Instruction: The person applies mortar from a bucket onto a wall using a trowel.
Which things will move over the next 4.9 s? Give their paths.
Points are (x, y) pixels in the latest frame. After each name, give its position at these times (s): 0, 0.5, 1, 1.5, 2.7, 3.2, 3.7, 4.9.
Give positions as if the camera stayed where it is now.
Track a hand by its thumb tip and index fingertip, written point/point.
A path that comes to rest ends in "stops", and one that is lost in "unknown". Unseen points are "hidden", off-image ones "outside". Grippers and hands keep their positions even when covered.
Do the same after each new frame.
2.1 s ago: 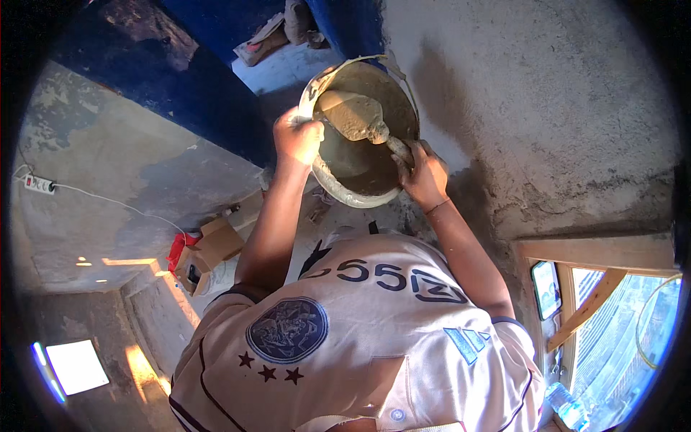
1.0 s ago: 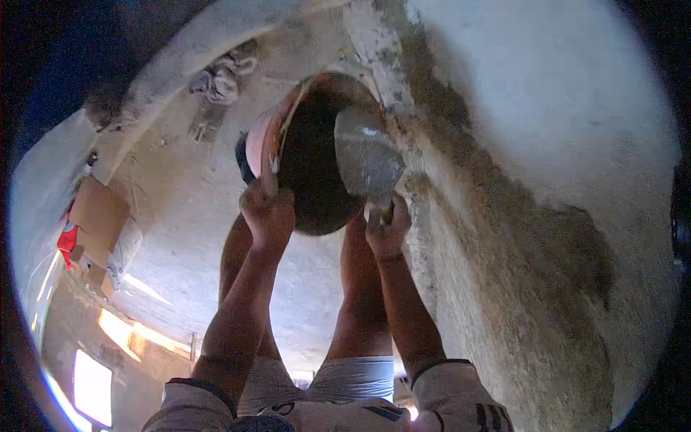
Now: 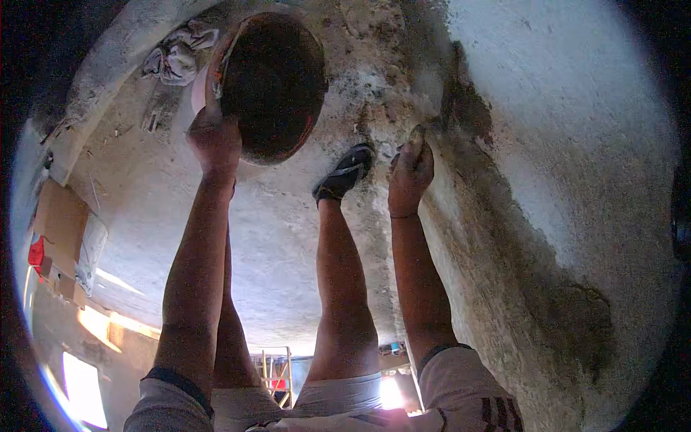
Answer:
masonry trowel: (443, 99) (466, 111) (444, 109) (443, 94) (452, 99) (412, 86) (442, 88) (438, 120)
left hand: (225, 116)/(219, 111) (229, 109)/(224, 101) (232, 111)/(226, 107) (235, 111)/(234, 109) (239, 114)/(237, 112) (241, 115)/(239, 110) (239, 118)/(237, 115) (247, 117)/(244, 113)
right hand: (408, 144)/(408, 140) (434, 171)/(427, 162) (409, 160)/(410, 152) (398, 139)/(404, 132) (416, 147)/(418, 142) (386, 134)/(396, 125) (396, 130)/(403, 130) (406, 167)/(411, 161)

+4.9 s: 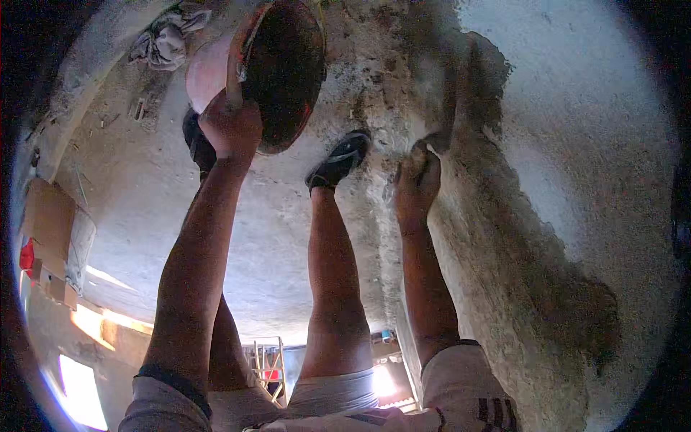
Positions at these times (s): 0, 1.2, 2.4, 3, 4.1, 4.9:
pink mortar bucket: (259, 73) (262, 73) (252, 134) (248, 134) (248, 135) (255, 129)
masonry trowel: (443, 108) (513, 126) (492, 122) (501, 124) (484, 137) (461, 89)
left hand: (241, 100)/(238, 96) (246, 101)/(243, 97) (226, 179)/(228, 170) (225, 176)/(227, 170) (226, 176)/(227, 173) (230, 171)/(231, 168)
right hand: (408, 155)/(413, 149) (458, 177)/(457, 172) (447, 179)/(448, 172) (456, 172)/(449, 167) (449, 178)/(439, 176) (426, 138)/(426, 138)

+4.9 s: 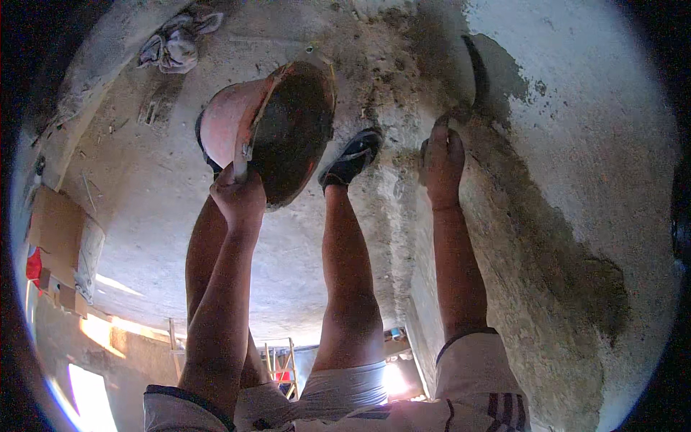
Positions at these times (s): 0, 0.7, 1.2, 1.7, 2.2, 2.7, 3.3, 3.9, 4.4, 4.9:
pink mortar bucket: (270, 130) (269, 127) (269, 130) (270, 124) (272, 127) (283, 126) (290, 130) (227, 232) hidden hidden
masonry trowel: (465, 86) (451, 71) (496, 92) (547, 107) (524, 106) (537, 115) (499, 122) (454, 337) outside hidden
left hand: (247, 172)/(248, 169) (243, 170)/(245, 168) (246, 172)/(247, 174) (247, 170)/(249, 166) (254, 170)/(256, 165) (261, 169)/(261, 164) (264, 169)/(264, 165) (188, 292)/(187, 282) unknown
right hand: (435, 133)/(435, 134) (424, 107)/(419, 116) (442, 139)/(445, 133) (477, 147)/(468, 138) (454, 142)/(450, 141) (474, 163)/(469, 153) (461, 181)/(458, 176) (433, 371)/(426, 354) outside unknown

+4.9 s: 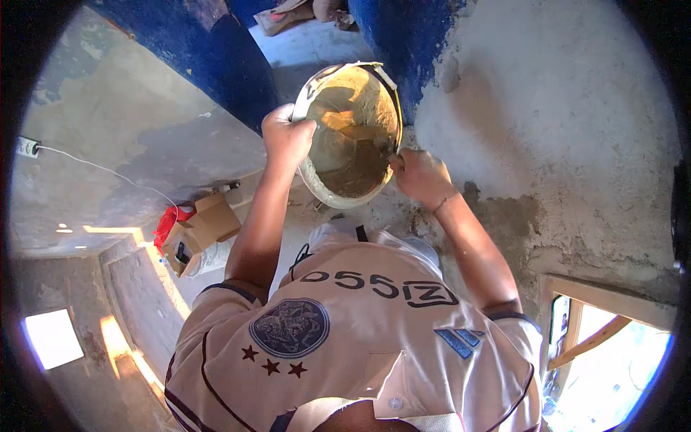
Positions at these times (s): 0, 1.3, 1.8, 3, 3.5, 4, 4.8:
pink mortar bucket: (345, 135) (352, 133) (351, 132) (368, 162) (365, 201) stops
masonry trowel: (362, 151) (346, 114) (373, 134) (403, 202) (422, 200) (436, 195) (445, 194)
left hand: (307, 123)/(310, 120) (309, 109)/(309, 108) (309, 110)/(311, 108) (343, 171)/(341, 171) (349, 209)/(348, 208) (348, 214)/(348, 213) (351, 214)/(349, 215)
right hand: (395, 160)/(405, 165) (393, 146)/(393, 126) (408, 179)/(413, 161) (404, 222)/(415, 211) (414, 218)/(418, 215) (423, 213)/(424, 215) (427, 214)/(427, 218)

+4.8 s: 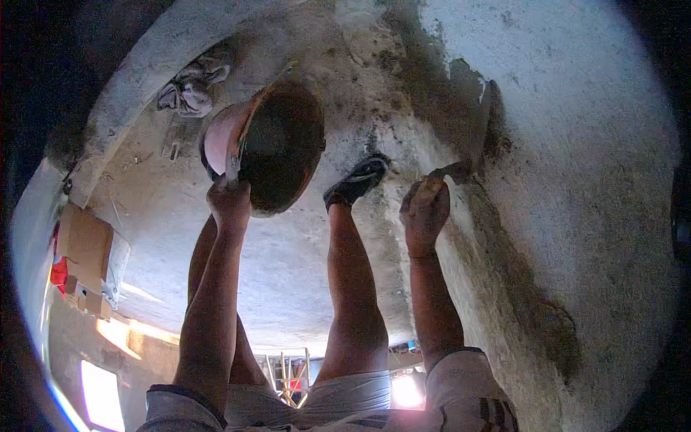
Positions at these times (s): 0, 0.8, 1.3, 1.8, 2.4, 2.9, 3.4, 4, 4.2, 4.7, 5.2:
masonry trowel: (475, 135) (466, 116) (436, 101) (470, 114) (463, 126) (436, 104) (503, 132) (497, 114) (495, 124) (442, 101) (446, 112)
left hand: (243, 183)/(239, 186) (244, 181)/(240, 186) (248, 179)/(245, 183) (245, 179)/(243, 182) (252, 177)/(246, 178) (252, 175)/(246, 177) (248, 176)/(241, 177) (252, 173)/(245, 173) stops
right hand: (426, 184)/(422, 180) (412, 161)/(420, 158) (402, 153)/(402, 157) (438, 173)/(429, 165) (429, 178)/(426, 178) (413, 162)/(410, 164) (452, 184)/(448, 179) (450, 170)/(445, 166) (454, 181)/(442, 175) (422, 157)/(418, 162) (417, 185)/(422, 173)

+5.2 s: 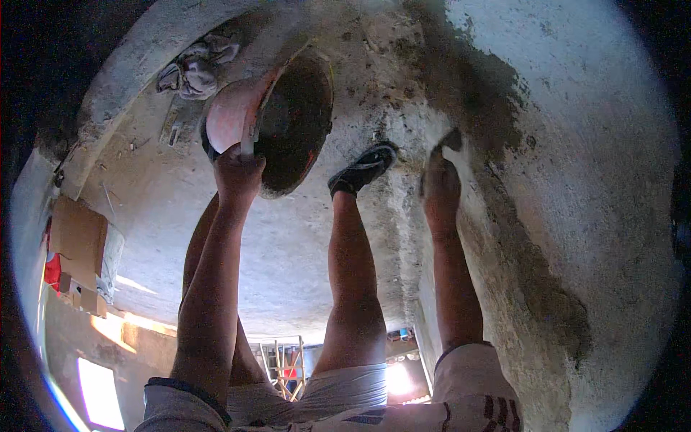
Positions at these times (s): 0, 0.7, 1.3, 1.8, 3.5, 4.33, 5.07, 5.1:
masonry trowel: (456, 103) (552, 164) (480, 87) (471, 73) (502, 191) hidden hidden hidden
left hand: (256, 156)/(249, 159) (257, 157)/(250, 158) (256, 156)/(249, 158) (257, 151)/(250, 156) (242, 154)/(237, 149) unknown
right hand: (425, 173)/(430, 161) (493, 218)/(485, 203) (456, 146)/(453, 143) (437, 130)/(437, 126) (451, 261)/(449, 249) outside unknown

